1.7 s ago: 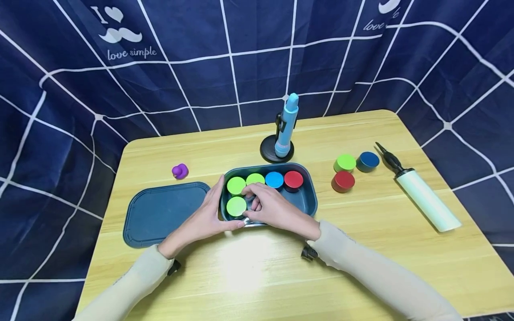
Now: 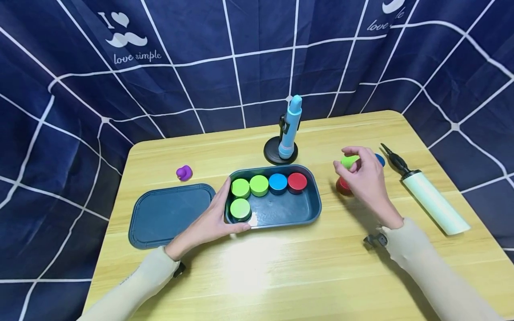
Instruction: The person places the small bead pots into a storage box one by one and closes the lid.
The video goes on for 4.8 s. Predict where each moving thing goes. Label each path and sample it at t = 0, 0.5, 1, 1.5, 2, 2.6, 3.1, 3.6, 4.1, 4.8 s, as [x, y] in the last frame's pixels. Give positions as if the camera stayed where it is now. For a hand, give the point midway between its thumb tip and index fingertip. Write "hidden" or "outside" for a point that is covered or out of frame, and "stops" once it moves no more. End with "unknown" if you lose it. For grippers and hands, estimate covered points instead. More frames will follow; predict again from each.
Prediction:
green bead pot: [349, 163] [349, 163] [348, 165] [346, 163] [341, 163] [328, 169] [299, 185] [275, 198] [263, 205] [260, 207]
right hand: [347, 157] [359, 157] [358, 161] [355, 160] [350, 158] [337, 166] [306, 184] [279, 198] [267, 205] [268, 206]

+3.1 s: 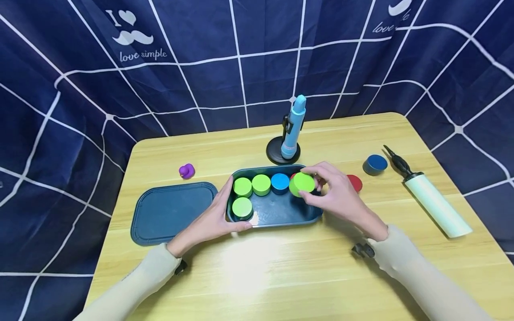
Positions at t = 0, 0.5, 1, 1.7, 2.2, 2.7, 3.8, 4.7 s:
green bead pot: [302, 185] [277, 197] [265, 205] stops
right hand: [308, 184] [282, 198] [269, 204] [270, 205] [286, 194] [316, 180] [384, 157] [384, 161]

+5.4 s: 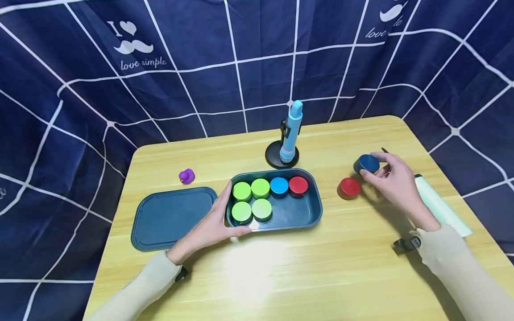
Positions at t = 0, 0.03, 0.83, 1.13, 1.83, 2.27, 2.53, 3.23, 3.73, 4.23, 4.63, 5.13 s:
blue bead pot: [367, 165] [366, 166] [328, 183] [313, 191] [285, 205] [282, 207] stops
right hand: [376, 164] [376, 164] [336, 182] [319, 191] [289, 207] [287, 208] [290, 207] [321, 186] [355, 180] [362, 186] stops

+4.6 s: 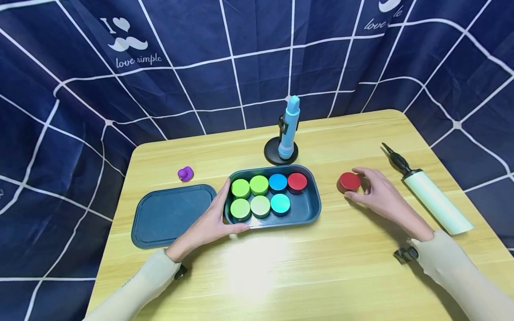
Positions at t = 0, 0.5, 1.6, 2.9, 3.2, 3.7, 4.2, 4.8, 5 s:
red bead pot: [349, 183] [350, 182] [309, 190] [299, 202] [300, 203] stops
right hand: [359, 183] [359, 183] [320, 191] [308, 202] [310, 205] [312, 195] [315, 191] [299, 189] [293, 187]

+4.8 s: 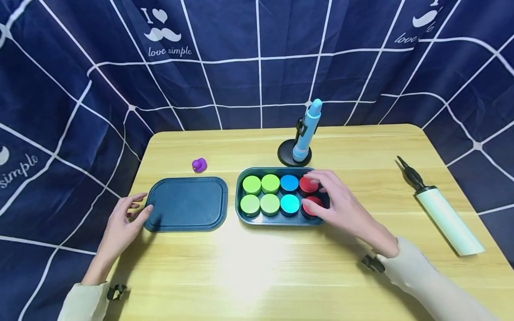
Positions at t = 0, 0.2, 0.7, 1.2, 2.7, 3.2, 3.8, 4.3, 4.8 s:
dark blue storage box lid: [186, 204] [186, 204] [185, 205] [182, 205] [176, 183] [204, 179] [232, 176] [262, 176] [276, 172]
left hand: [155, 202] [151, 202] [152, 205] [149, 206] [131, 182] [158, 173] [188, 171] [214, 173] [231, 177]
right hand: [312, 191] [306, 188] [292, 183] [283, 185] [259, 180] [260, 169] [287, 167] [318, 168] [338, 168]

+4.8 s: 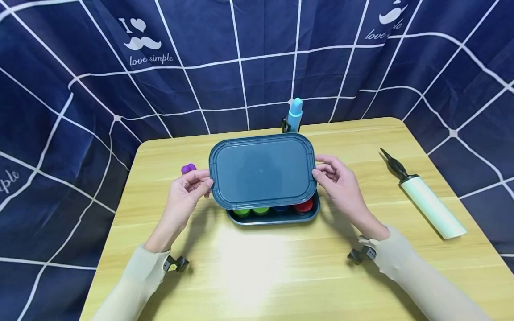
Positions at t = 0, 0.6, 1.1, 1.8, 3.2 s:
dark blue storage box lid: [263, 171] [271, 166] [273, 186] [273, 191] [272, 194]
left hand: [219, 179] [223, 178] [230, 192] [240, 192] [246, 197]
right hand: [322, 164] [334, 168] [333, 183] [321, 181] [312, 192]

